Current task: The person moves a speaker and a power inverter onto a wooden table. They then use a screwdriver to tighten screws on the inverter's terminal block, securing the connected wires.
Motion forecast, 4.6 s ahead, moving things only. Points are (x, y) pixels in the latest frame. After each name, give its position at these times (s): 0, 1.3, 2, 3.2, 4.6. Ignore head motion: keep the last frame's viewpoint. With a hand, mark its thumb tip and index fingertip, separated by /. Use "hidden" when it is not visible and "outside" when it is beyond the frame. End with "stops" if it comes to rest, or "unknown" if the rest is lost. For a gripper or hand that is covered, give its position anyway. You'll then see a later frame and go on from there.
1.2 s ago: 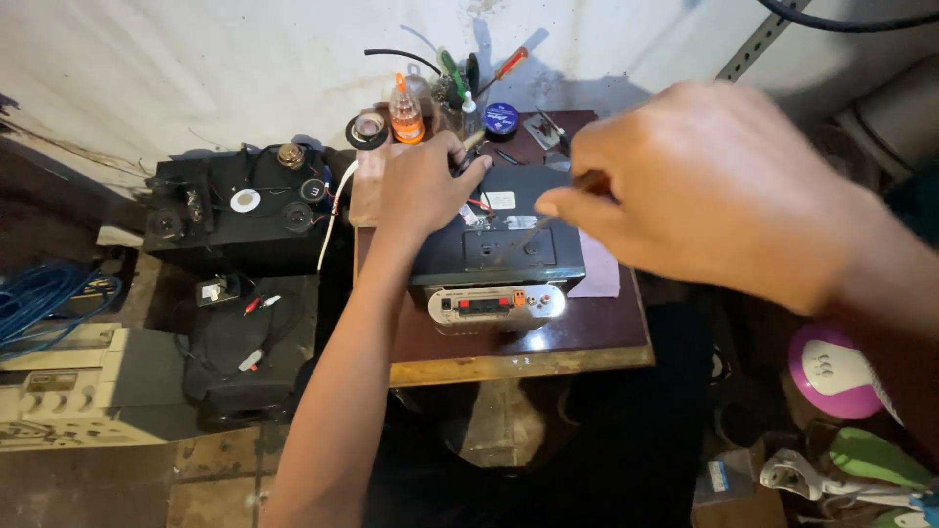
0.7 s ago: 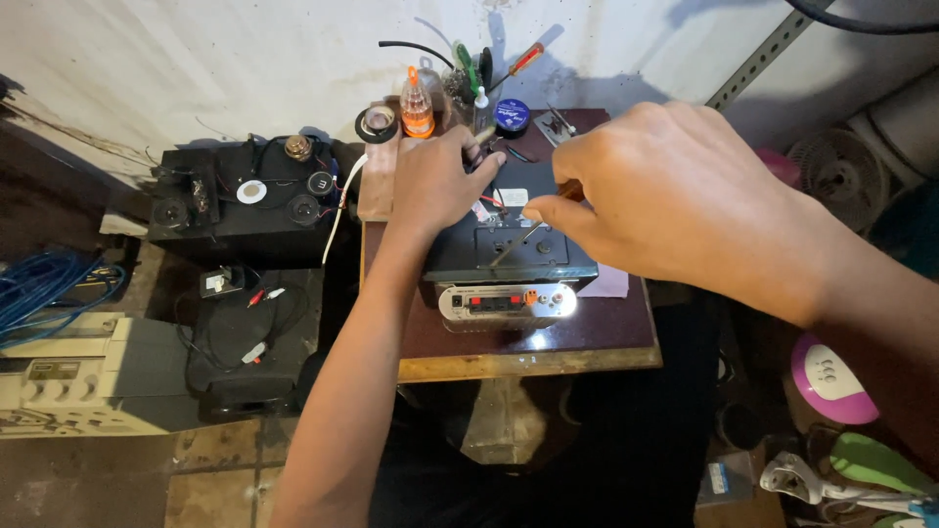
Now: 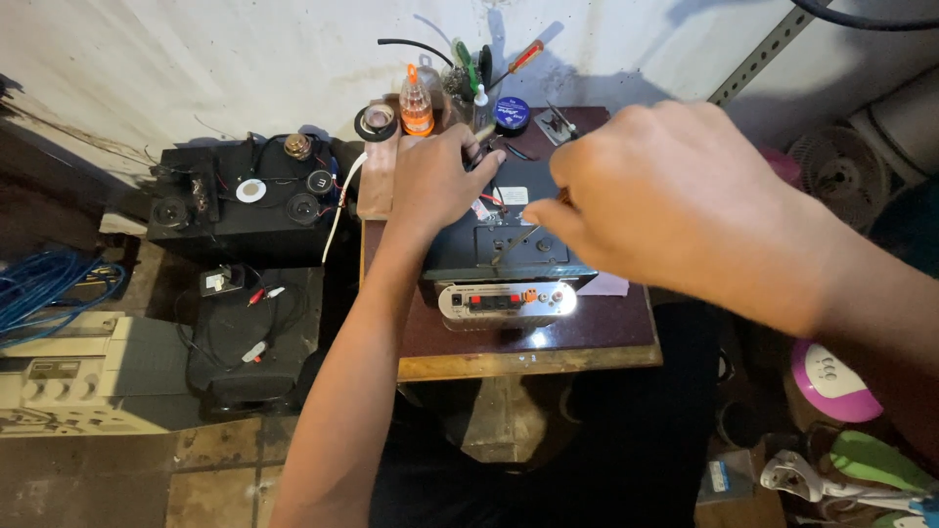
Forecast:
long metal-shaft screwdriver: (534, 227) (501, 238) (510, 228) (507, 243) (597, 173)
left hand: (501, 156)/(468, 164) (476, 165)/(468, 162) (486, 161)/(467, 164) (474, 167)/(469, 161) (501, 154)/(471, 165)
right hand: (539, 215)/(607, 210) (527, 206)/(506, 214) (483, 211)/(537, 194) (506, 224)/(522, 190) (604, 150)/(623, 139)

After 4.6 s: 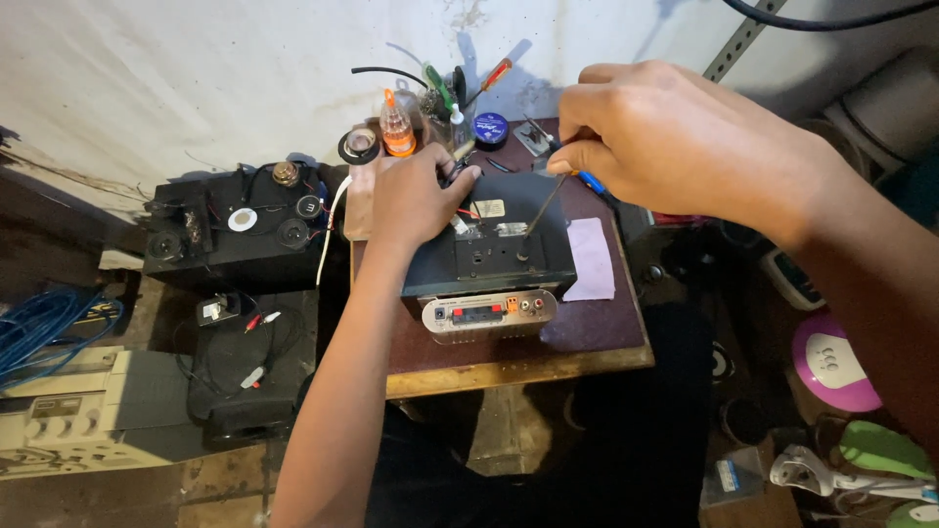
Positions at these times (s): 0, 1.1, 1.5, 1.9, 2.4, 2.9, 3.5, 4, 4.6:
long metal-shaft screwdriver: (559, 185) (554, 194) (537, 196) (544, 189) (547, 189) (545, 193) (542, 191) (549, 187) (584, 93)
right hand: (562, 162)/(580, 151) (540, 177)/(586, 151) (526, 177)/(562, 163) (541, 172)/(563, 140) (570, 163)/(567, 166) (542, 178)/(553, 150) (551, 177)/(530, 166) (584, 156)/(569, 181) (607, 56)/(616, 55)

